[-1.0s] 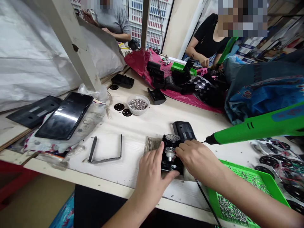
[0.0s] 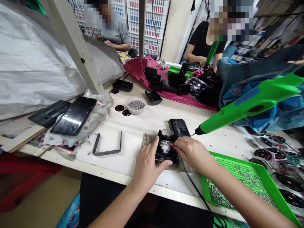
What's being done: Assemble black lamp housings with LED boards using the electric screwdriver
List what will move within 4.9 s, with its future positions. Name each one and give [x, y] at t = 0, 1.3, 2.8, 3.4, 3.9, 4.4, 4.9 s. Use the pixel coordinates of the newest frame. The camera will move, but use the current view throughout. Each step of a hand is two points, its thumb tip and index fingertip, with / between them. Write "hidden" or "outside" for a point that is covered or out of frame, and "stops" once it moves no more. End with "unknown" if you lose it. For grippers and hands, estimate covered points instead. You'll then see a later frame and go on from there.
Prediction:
black lamp housing with LED board and cord: [167, 148] [167, 146] [166, 148] [163, 147] [165, 144] [165, 144] [163, 142]
left hand: [169, 160]/[159, 137] [160, 162]/[165, 158] [167, 162]/[170, 160] [166, 165]/[171, 158] [164, 162]/[175, 153] [167, 162]/[171, 161] [168, 161]/[172, 161]
right hand: [174, 146]/[175, 151] [174, 160]/[167, 159] [192, 159]/[187, 163] [182, 154]/[179, 154] [185, 155]/[183, 155] [186, 152]/[183, 156] [182, 151]/[178, 154]

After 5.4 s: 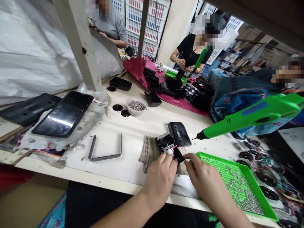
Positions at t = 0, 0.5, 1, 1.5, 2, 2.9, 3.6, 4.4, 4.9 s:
black lamp housing with LED board and cord: [168, 148] [168, 147] [170, 147] [173, 152] [170, 153] [176, 162] [178, 160] [177, 153] [179, 153]
black curved housing cover: [180, 134] [180, 134] [180, 134] [177, 131] [189, 143] [177, 158] [179, 157] [177, 151] [179, 150]
left hand: [174, 165]/[176, 166] [175, 166]/[178, 166] [176, 166]/[180, 163] [167, 168]/[173, 163] [157, 163]/[153, 146] [180, 152]/[161, 136] [183, 152]/[165, 136] [188, 148]/[171, 135] [194, 147]/[180, 137]
right hand: [187, 161]/[182, 160] [183, 160]/[181, 162] [186, 161]/[180, 159] [177, 139]/[183, 125] [187, 157]/[199, 136] [178, 177]/[188, 152] [180, 174]/[192, 150] [176, 173]/[188, 146] [173, 174]/[190, 145]

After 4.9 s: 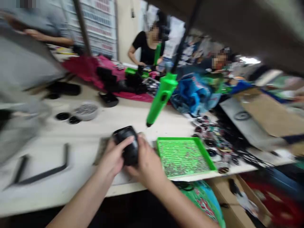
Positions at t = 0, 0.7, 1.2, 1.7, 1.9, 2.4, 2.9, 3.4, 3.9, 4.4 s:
black lamp housing with LED board and cord: [126, 147] [124, 151] [125, 151] [125, 150] [126, 148] [125, 148] [123, 150] [132, 150] [138, 163] [139, 161]
black curved housing cover: [127, 144] [125, 147] [126, 147] [127, 146] [128, 145] [127, 145] [125, 147] [132, 149] [138, 161] [139, 159]
left hand: [135, 137]/[128, 132] [131, 138]/[121, 135] [130, 137]/[123, 134] [128, 136]/[124, 134] [127, 135]/[124, 134] [124, 137]/[123, 137] [120, 139]/[120, 138] [129, 160]/[127, 143] [144, 185]/[139, 151] [146, 182]/[134, 148]
right hand: [127, 168]/[138, 136] [126, 164]/[138, 139] [129, 164]/[138, 137] [135, 164]/[141, 139] [143, 161]/[145, 159] [146, 158]/[144, 162] [146, 154]/[146, 151] [138, 167]/[139, 148] [140, 143]/[137, 136] [139, 141]/[138, 137]

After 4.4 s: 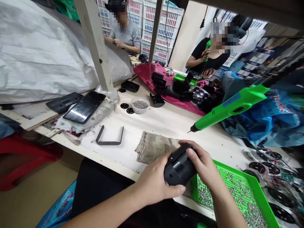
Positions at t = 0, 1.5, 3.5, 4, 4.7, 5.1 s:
black lamp housing with LED board and cord: [181, 167] [186, 170] hidden [179, 164] [180, 159] [182, 159]
black curved housing cover: [181, 165] [187, 169] hidden [181, 162] [181, 157] [184, 157]
right hand: [186, 148]/[181, 143] [211, 147]/[195, 146] unknown

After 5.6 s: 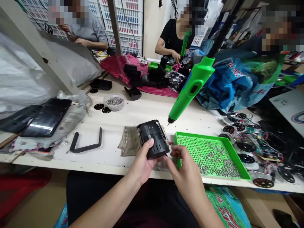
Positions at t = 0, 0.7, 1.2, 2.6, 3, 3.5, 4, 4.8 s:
black lamp housing with LED board and cord: [153, 141] [162, 157] [168, 158] [151, 145] [152, 148] [150, 148] [153, 149] [146, 143]
black curved housing cover: [154, 139] [162, 157] [168, 157] [151, 145] [153, 148] [151, 148] [154, 149] [147, 142]
green electric screwdriver: [191, 89] [191, 89] [191, 89] [196, 103] [230, 124] [210, 128] hidden hidden
left hand: [153, 139]/[158, 140] [168, 168]/[163, 143] [173, 172]/[165, 141] [154, 145]/[150, 139] [155, 149]/[153, 140] [155, 149]/[150, 139] [158, 153]/[154, 140] [149, 144]/[148, 138]
right hand: [166, 156]/[171, 149] [167, 146]/[164, 134] [175, 134]/[169, 125] [214, 104]/[185, 98] [243, 134]/[199, 110] [230, 141]/[191, 118] unknown

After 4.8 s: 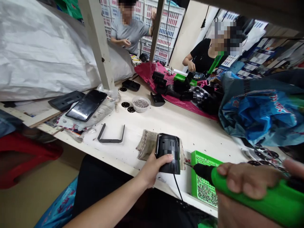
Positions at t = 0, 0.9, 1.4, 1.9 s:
black lamp housing with LED board and cord: [168, 154] [171, 156] [171, 157] [165, 160]
black curved housing cover: [169, 153] [172, 156] [172, 156] [166, 160]
green electric screwdriver: hidden [255, 201] [237, 192] [251, 190]
left hand: [174, 157]/[169, 149] [178, 161]/[172, 150] [178, 160]/[172, 151] [168, 164]/[166, 150]

